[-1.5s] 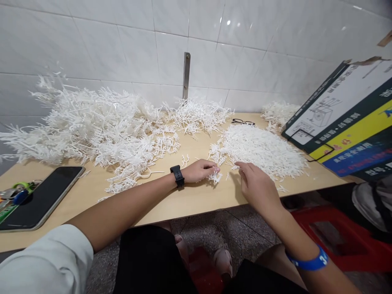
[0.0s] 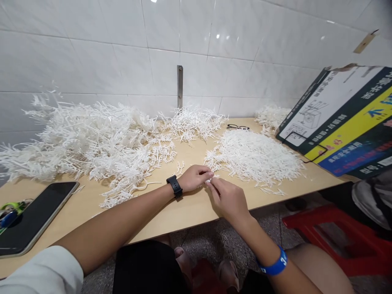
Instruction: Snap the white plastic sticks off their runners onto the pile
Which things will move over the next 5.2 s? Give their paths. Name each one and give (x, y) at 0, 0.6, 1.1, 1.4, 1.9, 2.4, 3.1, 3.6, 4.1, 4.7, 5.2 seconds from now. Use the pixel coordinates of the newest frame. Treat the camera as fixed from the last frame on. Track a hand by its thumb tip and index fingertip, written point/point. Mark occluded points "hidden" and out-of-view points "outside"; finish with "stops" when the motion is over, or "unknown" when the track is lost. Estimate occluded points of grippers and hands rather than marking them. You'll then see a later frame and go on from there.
white plastic runner with sticks: (210, 173) (209, 167) (208, 173) (207, 168) (206, 169) (209, 169) (209, 168) (208, 161) (203, 153) (210, 230) (230, 293)
left hand: (215, 174)/(208, 182) (210, 167)/(205, 174) (212, 171)/(205, 179) (209, 165)/(202, 173) (212, 170)/(207, 177) (211, 168)/(205, 175) (209, 164)/(204, 174) (195, 150)/(194, 160) (185, 125)/(190, 127) (148, 160)/(166, 167) outside
right hand: (211, 184)/(210, 187) (242, 175)/(234, 164) (213, 187)/(206, 188) (224, 198)/(213, 194) (200, 180)/(202, 178) (202, 183)/(204, 190) (201, 181)/(203, 195) (220, 188)/(213, 179) (219, 184)/(215, 178) (226, 228)/(216, 213) (232, 257)/(224, 248)

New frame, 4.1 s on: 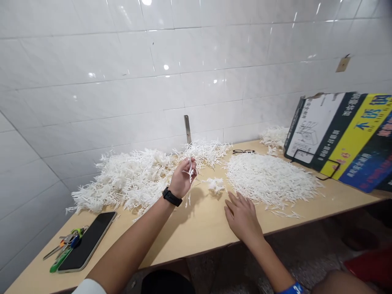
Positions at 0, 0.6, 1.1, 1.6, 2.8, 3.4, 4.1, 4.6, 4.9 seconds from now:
white plastic runner with sticks: (205, 180) (212, 242) outside outside outside outside outside outside outside
left hand: (190, 161)/(194, 162) (166, 187)/(174, 190) outside outside/(260, 286) (250, 284)/outside outside (248, 286)/outside (248, 290)/outside (232, 266)/(245, 293)
right hand: (228, 208)/(225, 203) (235, 250)/(226, 235) (248, 286)/(242, 279) outside (278, 289)/outside outside (271, 226)/(270, 223) outside (271, 259)/(270, 270)

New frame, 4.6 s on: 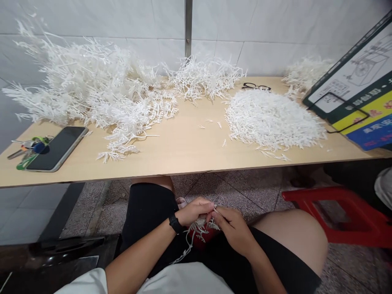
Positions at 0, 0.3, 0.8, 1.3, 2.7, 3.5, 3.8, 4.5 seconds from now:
white plastic runner with sticks: (199, 227) (202, 221) (204, 215) (199, 228) (201, 223) (201, 225) (197, 223) (196, 232)
left hand: (214, 201)/(206, 219) (206, 186)/(211, 202) (210, 195)/(218, 188) (216, 201)/(219, 187) (211, 197)/(207, 205) (206, 191)/(203, 205) (207, 190)/(211, 199) (218, 208)/(209, 218)
right hand: (215, 214)/(214, 228) (246, 186)/(240, 192) (217, 195)/(215, 204) (212, 201)/(212, 198) (227, 201)/(232, 212) (217, 207)/(221, 217) (220, 199)/(220, 208) (214, 213)/(218, 219)

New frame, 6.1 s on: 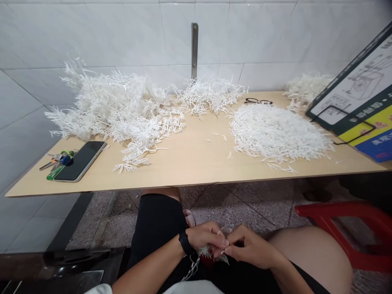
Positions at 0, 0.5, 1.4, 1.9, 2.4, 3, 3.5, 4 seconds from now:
white plastic runner with sticks: (208, 252) (212, 263) (198, 236) (203, 239) (208, 238) (204, 234) (205, 241) (207, 238)
left hand: (230, 245)/(219, 255) (231, 250)/(215, 261) (211, 205)/(223, 216) (214, 210)/(219, 228) (203, 201)/(219, 206) (215, 211)/(220, 207) (221, 212)/(228, 209) (225, 213)/(219, 223)
right hand: (224, 250)/(217, 258) (224, 259)/(231, 272) (255, 163)/(246, 154) (216, 212)/(211, 219) unknown

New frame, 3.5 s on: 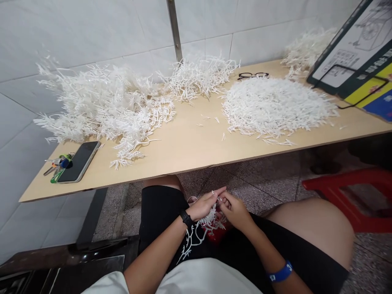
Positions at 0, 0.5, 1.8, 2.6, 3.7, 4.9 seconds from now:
white plastic runner with sticks: (207, 221) (208, 219) (204, 217) (212, 213) (212, 207) (212, 208)
left hand: (219, 194)/(227, 190) (223, 194)/(219, 204) (215, 189)/(214, 202) (209, 182)/(207, 197) (222, 199)/(221, 198) (218, 194)/(215, 201)
right hand: (219, 202)/(219, 205) (221, 199)/(224, 207) (212, 199)/(217, 203) (264, 137)/(258, 129) (223, 192)/(224, 194) (247, 151)/(246, 153)

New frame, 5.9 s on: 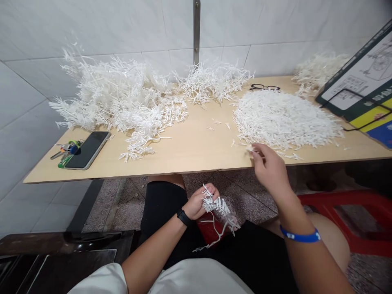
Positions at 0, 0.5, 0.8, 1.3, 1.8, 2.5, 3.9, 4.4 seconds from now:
left hand: (213, 189)/(210, 196) (215, 190)/(213, 194) (212, 185)/(213, 195) (228, 206)/(221, 211) (224, 203)/(217, 210) (228, 212)/(216, 218) (222, 200)/(213, 209) (223, 205)/(217, 212)
right hand: (256, 156)/(252, 153) (216, 202)/(215, 200) (215, 203)/(220, 212) (223, 198)/(227, 208) (259, 158)/(251, 153) (230, 189)/(237, 201) (260, 152)/(253, 149) (216, 204)/(225, 214)

